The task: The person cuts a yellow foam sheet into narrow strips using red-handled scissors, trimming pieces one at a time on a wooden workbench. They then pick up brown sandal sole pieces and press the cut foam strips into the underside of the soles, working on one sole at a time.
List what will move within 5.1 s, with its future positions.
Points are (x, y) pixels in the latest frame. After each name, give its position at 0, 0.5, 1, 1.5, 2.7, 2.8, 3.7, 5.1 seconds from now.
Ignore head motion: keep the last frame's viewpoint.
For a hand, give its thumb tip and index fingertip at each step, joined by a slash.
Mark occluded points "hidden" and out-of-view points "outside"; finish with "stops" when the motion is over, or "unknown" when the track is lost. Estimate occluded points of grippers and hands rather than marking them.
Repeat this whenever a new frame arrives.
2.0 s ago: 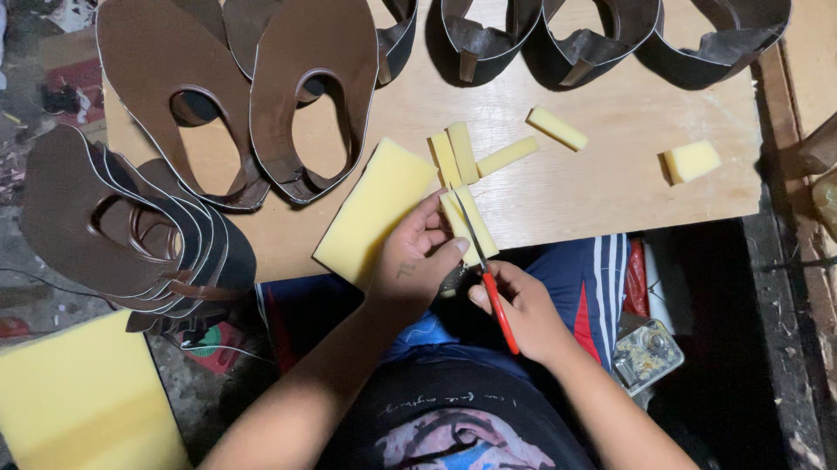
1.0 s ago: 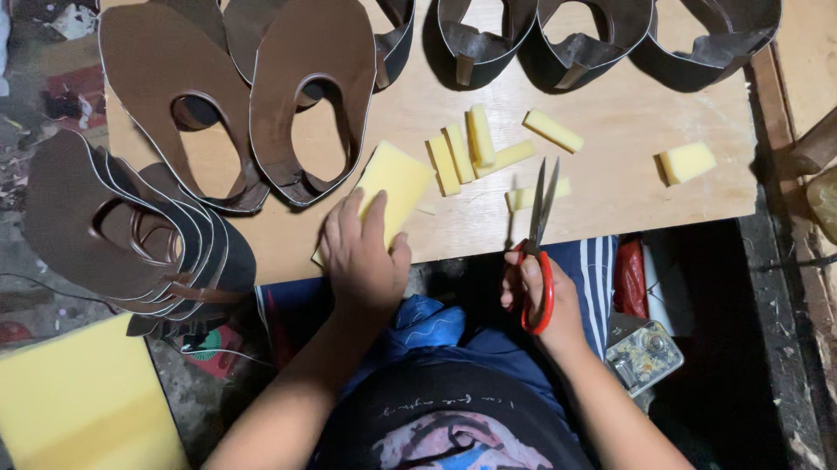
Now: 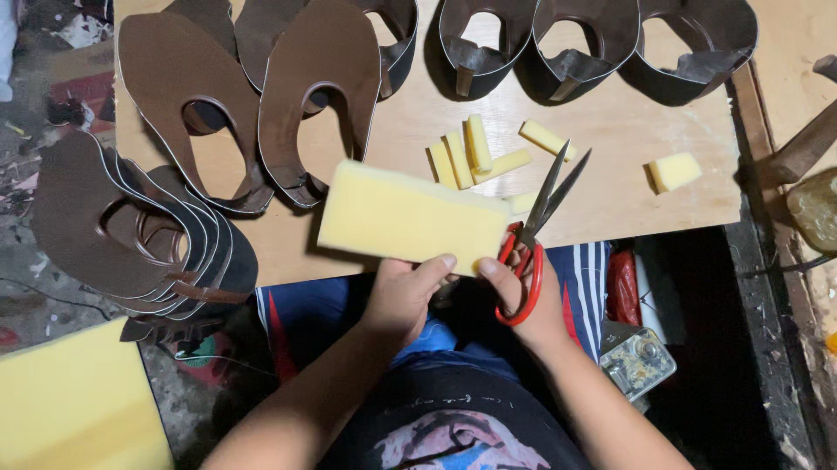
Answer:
red-handled scissors: (527, 235) (470, 274) (471, 275) (466, 276) (489, 201) (483, 194) (476, 278) (478, 268)
yellow foam sheet: (413, 219) (378, 208) (381, 214) (377, 217) (367, 223) stops
yellow foam strip: hidden hidden hidden hidden (466, 191) (461, 188) (444, 203) (454, 225)
left hand: (448, 261)/(452, 234) (422, 225)/(426, 212) (424, 232)/(430, 221) (415, 228)/(420, 218) (408, 236)/(431, 247) (429, 246)/(445, 251) (438, 220)/(441, 204) (452, 231)/(438, 199)
right hand: (493, 261)/(492, 231) (450, 299)/(454, 275) (453, 296)/(458, 285) (453, 299)/(456, 288) (483, 229)/(504, 207) (478, 221)/(500, 199) (459, 309)/(464, 278) (467, 286)/(471, 290)

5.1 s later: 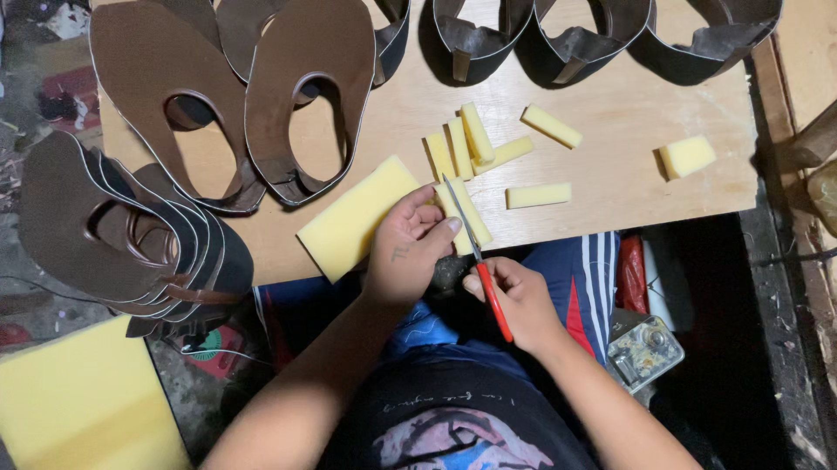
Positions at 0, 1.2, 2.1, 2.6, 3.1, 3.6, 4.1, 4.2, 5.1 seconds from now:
red-handled scissors: (480, 261) (457, 273) (466, 279) (466, 277) (468, 274) (467, 270) (461, 267) (460, 268) (452, 199)
yellow foam sheet: (361, 218) (338, 235) (373, 225) (378, 225) (382, 222) (388, 231) (381, 237) (377, 239) (345, 222)
yellow foam strip: (454, 218) (453, 162) stops
yellow foam strip: (471, 211) (497, 182) stops
yellow foam strip: hidden hidden hidden hidden hidden hidden (451, 210) (449, 210) (425, 191)
left hand: (451, 224)/(436, 191) (361, 240)/(402, 246) (425, 235)/(428, 224) (431, 237)/(432, 228) (398, 226)/(408, 217) (409, 237)/(413, 223) (409, 241)/(412, 229) (406, 238)/(409, 229) (360, 227)/(390, 230)
right hand: (469, 280)/(473, 284) (454, 300)/(475, 302) (448, 311)/(456, 273) (450, 306)/(455, 273) (458, 302)/(462, 296) (453, 290)/(454, 273) (451, 287)/(453, 290) (449, 287)/(454, 294) (445, 224)/(468, 205)

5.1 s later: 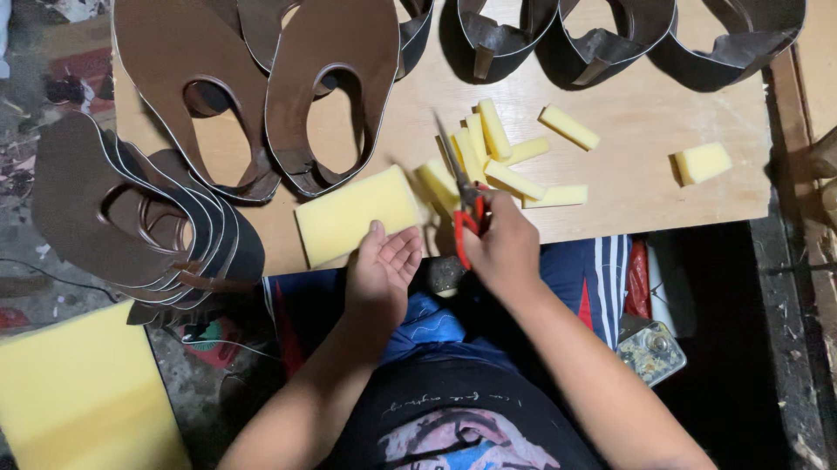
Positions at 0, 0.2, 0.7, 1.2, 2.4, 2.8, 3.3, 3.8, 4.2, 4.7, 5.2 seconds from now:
red-handled scissors: (467, 196) (536, 201) (505, 269) (491, 272) (489, 255) (508, 226) (617, 166) (611, 155) stops
yellow foam strip: (439, 187) (472, 197) (447, 189) (464, 196) (465, 207) (457, 169) (429, 165) stops
yellow foam strip: hidden hidden hidden hidden (484, 199) (519, 176) stops
left hand: (372, 221)/(401, 226) (396, 227)/(430, 240) (446, 208)/(449, 181) (461, 216)/(468, 191) (464, 205)/(459, 167) (456, 170)/(435, 129) (389, 245)/(391, 230) (233, 213)/(220, 191) outside (407, 204)/(406, 193) (397, 236)/(405, 230)
right hand: (459, 221)/(483, 202) (499, 230)/(515, 219) (482, 296)/(485, 278) (473, 303)/(478, 277) (478, 277)/(481, 277) (504, 249)/(517, 250) (610, 194)/(637, 178) (606, 187)/(631, 166) (552, 252)/(557, 244) outside (623, 25)/outside

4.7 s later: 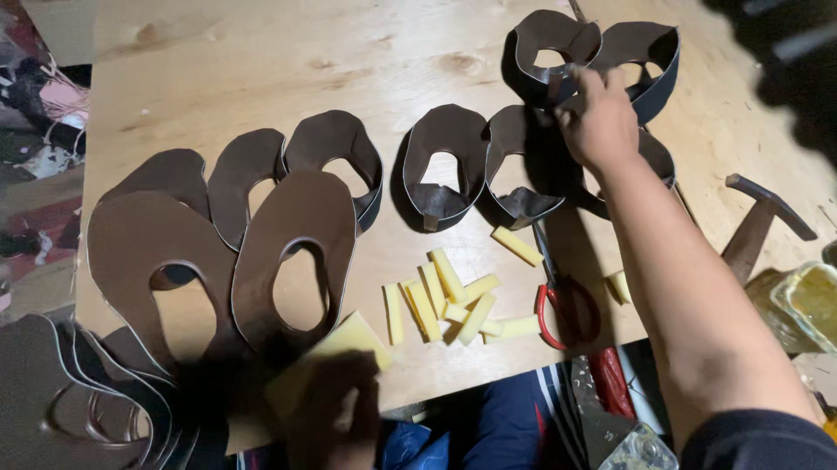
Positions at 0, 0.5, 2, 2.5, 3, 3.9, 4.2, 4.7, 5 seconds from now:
brown and black shoe piece: (555, 59) (524, 103) (349, 446) (365, 429) (377, 423) (371, 450) (368, 468) (373, 395) (381, 402)
yellow foam strip: (476, 319) (476, 319) (499, 277) (497, 294) stops
yellow foam strip: hidden hidden (520, 279) (462, 273) (430, 366) (428, 376) (425, 371) (453, 376) (448, 373)
left hand: (370, 373)/(369, 363) (365, 386)/(373, 376) (407, 381)/(397, 333) (418, 361)/(408, 317) (413, 359)/(403, 349) (418, 427)/(414, 415) (415, 438)/(407, 410) (413, 357)/(413, 361) (419, 365)/(414, 368)
right hand: (559, 108)/(567, 63) (535, 200)/(537, 182) (505, 284)/(516, 258) (467, 287)/(464, 271) (438, 369)/(444, 367) (431, 372)/(439, 375) (430, 385)/(442, 375) (470, 404)/(482, 403) (454, 385)/(467, 369)

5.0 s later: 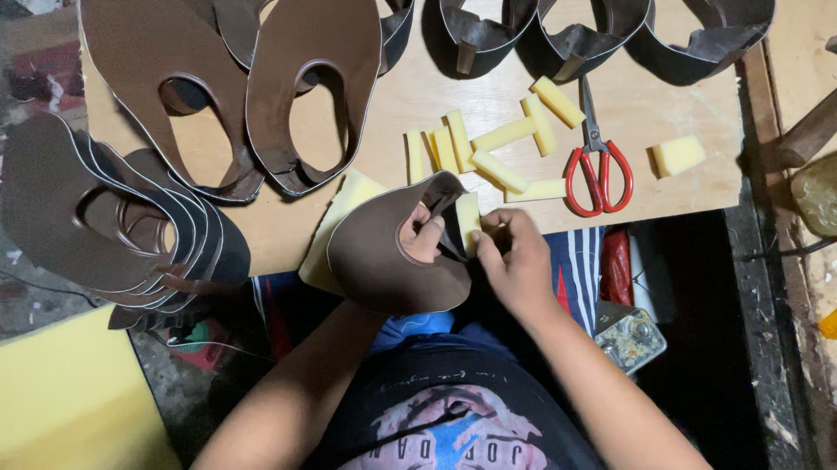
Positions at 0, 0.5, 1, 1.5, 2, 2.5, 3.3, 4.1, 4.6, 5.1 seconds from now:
brown and black shoe piece: (399, 245) (401, 250) (405, 262) (409, 262) (389, 249) (409, 298) (388, 277) (418, 295) (392, 298) (434, 308)
yellow foam strip: (468, 222) (459, 230) (453, 229) (445, 231) (452, 230) (449, 253) (437, 241) (437, 243) (437, 244) hidden
left hand: (438, 219)/(433, 223) (447, 216)/(443, 219) (445, 214)/(442, 201) (449, 247)/(451, 217) (439, 231)/(433, 235) (433, 261)/(434, 262) (431, 263)/(438, 253) (442, 286)/(436, 258) (429, 272)/(450, 247) (438, 235)/(444, 232)
right hand: (473, 234)/(489, 220) (471, 237)/(480, 235) (457, 230)/(469, 226) (455, 220)/(464, 215) (460, 219)/(474, 221) (453, 251)/(459, 251) (457, 260)/(461, 241) (464, 262)/(456, 251) (461, 268)/(450, 256) (461, 251)/(467, 242)

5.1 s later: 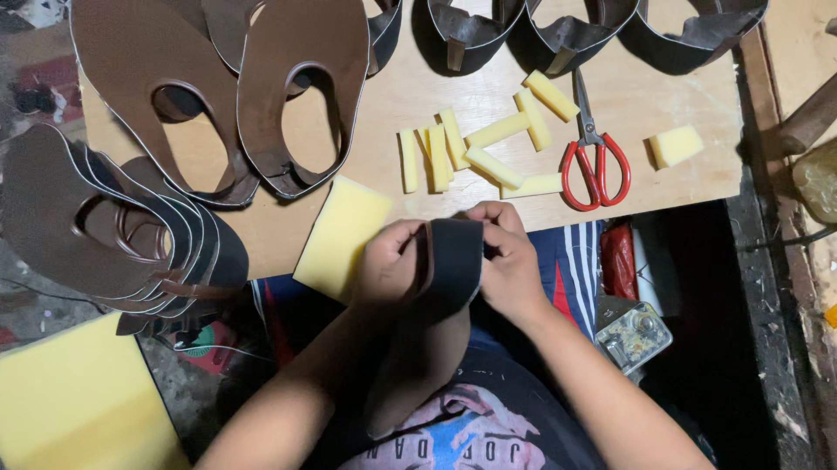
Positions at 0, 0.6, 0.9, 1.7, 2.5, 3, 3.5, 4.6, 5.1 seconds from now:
red-handled scissors: (590, 137) (590, 137) (590, 137) (589, 138) (518, 249) (508, 249) (508, 251) (557, 221) (558, 176)
brown and black shoe piece: (432, 307) (414, 225) (399, 205) (372, 191) stops
yellow foam strip: (493, 167) (480, 173) (502, 152) (459, 212) (467, 170) (471, 173) (469, 175) (537, 165) (467, 200)
left hand: (434, 233)/(440, 230) (398, 158)/(409, 147) (368, 143)/(383, 117) (463, 225)/(474, 193) (468, 185)/(466, 159) (476, 189)/(476, 166) (474, 187)/(480, 171) (536, 180)/(524, 130) (470, 222)/(457, 185)
right hand: (457, 249)/(463, 240) (464, 212)/(476, 177) (517, 166)/(531, 148) (579, 192)/(610, 170) (502, 288)/(502, 264) (494, 288)/(497, 253) (501, 281)/(497, 267) (539, 245)/(543, 237) (560, 205)/(571, 174)

